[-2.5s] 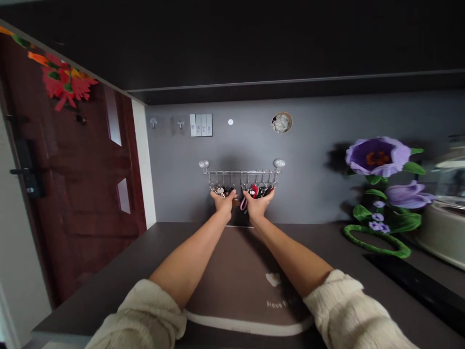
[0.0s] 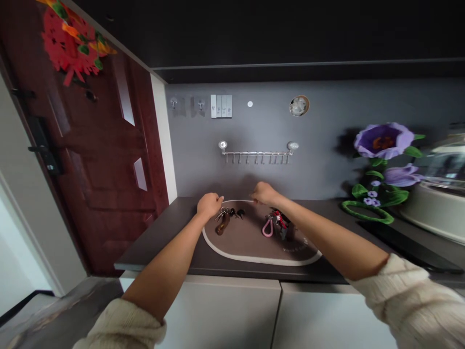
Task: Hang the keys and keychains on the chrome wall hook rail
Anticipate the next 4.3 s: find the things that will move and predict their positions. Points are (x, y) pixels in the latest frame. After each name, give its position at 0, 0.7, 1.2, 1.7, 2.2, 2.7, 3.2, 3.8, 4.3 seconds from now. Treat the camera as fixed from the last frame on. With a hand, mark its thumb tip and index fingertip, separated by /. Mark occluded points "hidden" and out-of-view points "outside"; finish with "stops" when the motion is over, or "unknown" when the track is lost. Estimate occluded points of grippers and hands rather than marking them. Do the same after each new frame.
small silver keys on a ring: hidden (223, 212) (223, 212) (223, 212) (220, 212) (219, 211) (221, 204) (224, 196) (232, 191)
silver key with ring: (255, 202) (246, 225) stops
left hand: (224, 197)/(220, 205) (208, 180)/(210, 200) (214, 182)/(213, 198) (224, 206)/(222, 208) (222, 206)/(222, 208) (221, 197)/(223, 200) (221, 191)/(223, 193) (224, 188)/(225, 191) (229, 184)/(229, 186)
right hand: (251, 199)/(256, 202) (270, 177)/(271, 196) (259, 177)/(261, 194) (233, 201)/(231, 199) (231, 205)/(228, 205) (230, 208)/(227, 206) (229, 203)/(226, 199) (228, 194)/(228, 195) (234, 184)/(235, 187)

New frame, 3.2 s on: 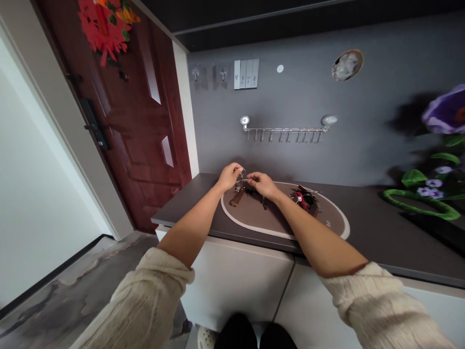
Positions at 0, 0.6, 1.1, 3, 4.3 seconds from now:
small silver keys on a ring: (240, 180) (244, 173) (252, 168) (247, 150) (248, 151)
left hand: (242, 168)/(243, 171) (244, 166)/(245, 169) (250, 162)/(250, 165) (243, 177)/(244, 178) (245, 178)/(244, 178)
right hand: (249, 181)/(246, 178) (248, 172)/(248, 173) (255, 162)/(256, 165) (252, 151)/(252, 149) (256, 180)/(255, 178)

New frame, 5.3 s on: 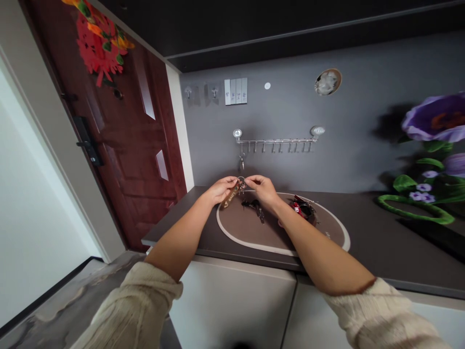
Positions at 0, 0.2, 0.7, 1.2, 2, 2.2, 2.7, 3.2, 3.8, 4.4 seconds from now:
keychain with brown fob: (232, 194) (233, 195) (238, 195) (241, 189) (248, 168) (247, 165) (245, 165) stops
left hand: (237, 182)/(238, 180) (239, 183)/(240, 181) (243, 182)/(244, 183) (243, 177)/(244, 177) (241, 180)/(243, 182) (238, 181)/(240, 183) (235, 181)/(238, 183) (239, 186)/(240, 187) (247, 204)/(251, 197) (243, 202)/(248, 202)
right hand: (245, 180)/(245, 181) (245, 181)/(245, 182) (248, 179)/(247, 182) (248, 178)/(247, 180) (255, 157)/(254, 158) (256, 153)/(254, 152) (252, 154)/(252, 154) (253, 157)/(252, 157) (254, 171)/(255, 168) (255, 184)/(255, 181)

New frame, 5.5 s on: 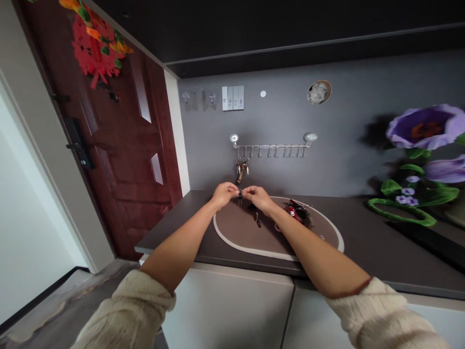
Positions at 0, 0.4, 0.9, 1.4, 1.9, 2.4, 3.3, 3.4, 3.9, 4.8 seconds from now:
black-headed key: (240, 196) (242, 194) (253, 175) (252, 161) (252, 164) stops
left hand: (240, 192)/(238, 191) (243, 191)/(240, 189) (244, 192)/(243, 192) (243, 194)/(244, 196) (242, 194)/(243, 196) (246, 201)/(246, 200) (253, 203)/(255, 205) (253, 204)/(255, 205) (254, 199)/(254, 200) (253, 194)/(253, 193)
right hand: (242, 193)/(242, 194) (244, 191)/(245, 192) (257, 171)/(257, 172) (256, 156)/(255, 156) (256, 160)/(255, 159) (259, 170)/(258, 169) (259, 205)/(259, 203) (259, 205)/(259, 204) (260, 205)/(258, 203) (256, 196)/(256, 197)

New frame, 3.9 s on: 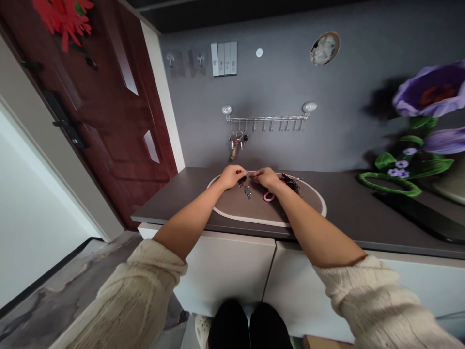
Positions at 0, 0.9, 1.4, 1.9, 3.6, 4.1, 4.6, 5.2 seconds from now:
black-headed key: (242, 180) (246, 174) (247, 171) (252, 165) hidden (254, 139) stops
left hand: (246, 173)/(247, 175) (246, 168)/(246, 168) (246, 166)/(247, 166) (247, 168)/(246, 169) (250, 172)/(247, 174) (247, 178)/(248, 176) (248, 186)/(252, 183) (250, 182)/(248, 183)
right hand: (253, 179)/(252, 178) (249, 170)/(248, 171) (248, 167)/(250, 169) (254, 160)/(255, 163) unknown

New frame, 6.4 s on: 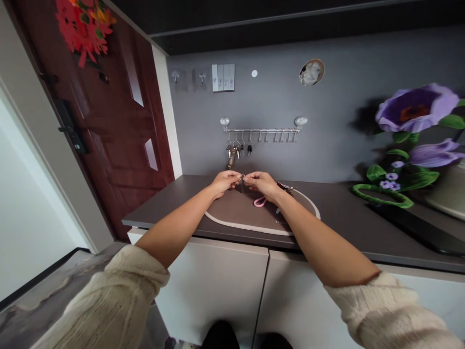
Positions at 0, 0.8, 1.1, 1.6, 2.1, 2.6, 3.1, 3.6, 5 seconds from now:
silver key with ring: (242, 181) (247, 176) (253, 170) (260, 145) (258, 146) stops
keychain with pink loop strap: (260, 202) (260, 202) (260, 202) (260, 202) (260, 202) (260, 202) (260, 202) (260, 202) (257, 192)
left hand: (242, 176)/(242, 176) (244, 174)/(245, 173) (245, 177)/(245, 178) (248, 177)/(248, 179) (247, 176)/(247, 179) (247, 179)/(247, 181) (248, 184)/(248, 185) (266, 188)/(266, 188) (266, 187)/(265, 186)
right hand: (244, 179)/(245, 180) (250, 174)/(252, 176) (256, 166)/(257, 170) (263, 143)/(264, 143) (262, 146)/(261, 143) (261, 151)/(262, 149) (264, 158)/(265, 155) (274, 173)/(273, 170) (272, 182)/(271, 179)

